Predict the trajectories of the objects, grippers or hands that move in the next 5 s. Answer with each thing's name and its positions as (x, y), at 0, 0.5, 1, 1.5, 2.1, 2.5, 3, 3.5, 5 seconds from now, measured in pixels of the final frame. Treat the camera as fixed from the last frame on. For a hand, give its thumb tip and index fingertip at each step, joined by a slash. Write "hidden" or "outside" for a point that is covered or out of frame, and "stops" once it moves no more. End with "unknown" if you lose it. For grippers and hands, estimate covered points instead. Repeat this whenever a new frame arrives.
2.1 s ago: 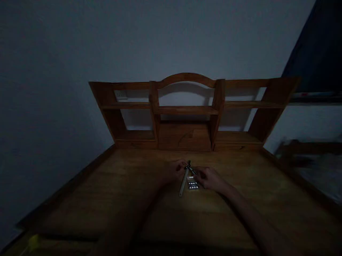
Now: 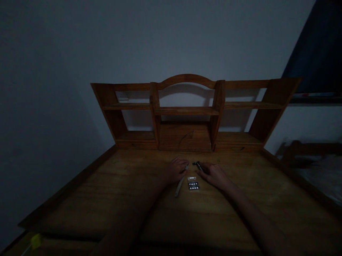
pale toothbrush with dark bristles: (181, 183) (180, 185) (180, 187) (172, 183) (172, 181) (175, 179) hidden hidden hidden
left hand: (188, 171)/(191, 164) (186, 168)/(190, 166) (186, 168)/(187, 167) (186, 167)/(187, 168) (185, 167)/(186, 168) (185, 167)/(185, 168) (189, 172)/(188, 170) (186, 168)/(184, 167) (183, 163)/(186, 162)

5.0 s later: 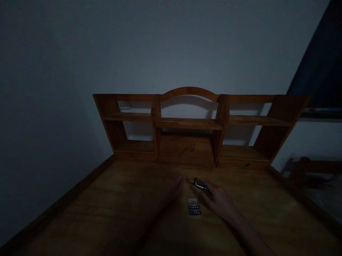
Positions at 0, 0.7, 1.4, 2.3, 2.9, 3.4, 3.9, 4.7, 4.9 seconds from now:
black and silver razor handle: (202, 187) (206, 189) (205, 191) (211, 183) stops
razor blade cartridge: (194, 181) (197, 183) (196, 185) (193, 183) (195, 193) (195, 197) (195, 200) (195, 203) (195, 204)
left hand: (183, 181)/(187, 180) (195, 185)/(199, 181) (194, 185)/(198, 182) (194, 184)/(194, 180) (195, 194)/(194, 194) (194, 195)/(195, 196) (193, 198)/(194, 198) (193, 200)/(195, 201) (194, 201)/(195, 199)
right hand: (201, 191)/(198, 185) (203, 190)/(199, 185) (202, 192)/(199, 190) (207, 183)/(208, 186) (209, 180)/(209, 184) (209, 181)/(209, 184) stops

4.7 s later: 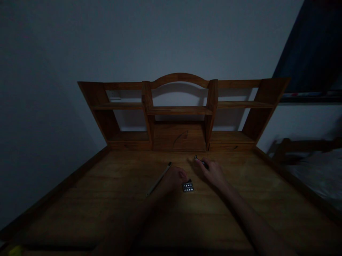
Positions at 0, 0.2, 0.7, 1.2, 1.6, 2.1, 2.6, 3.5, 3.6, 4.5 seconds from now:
pale toothbrush with dark bristles: (159, 179) (159, 179) (159, 179) (159, 179) (160, 178) (161, 177) (163, 148) (183, 159) (181, 157) (172, 151)
black and silver razor handle: (203, 161) (203, 162) (203, 162) (203, 162) (206, 158) (207, 152) (200, 155) stops
left hand: (186, 179)/(188, 180) (187, 180)/(188, 178) (187, 179)/(190, 177) (187, 180)/(187, 178) (183, 165)/(182, 166) (161, 180)/(157, 177) (163, 152)/(165, 147) (180, 165)/(182, 164) (177, 163)/(179, 162) (171, 157)/(173, 157)
right hand: (198, 161)/(200, 165) (198, 161)/(200, 165) (198, 161)/(199, 165) (199, 161)/(200, 165) (204, 159)/(205, 155) (207, 156)/(206, 152) (202, 159)/(201, 157) (202, 160)/(200, 163) stops

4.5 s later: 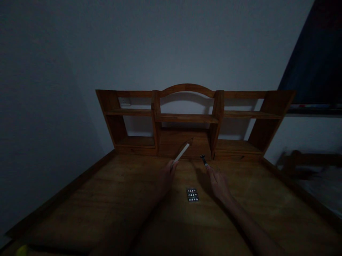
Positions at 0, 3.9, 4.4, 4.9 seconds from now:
pale toothbrush with dark bristles: (178, 158) (185, 165) stops
left hand: (176, 164)/(178, 164) (184, 169)/(183, 176) stops

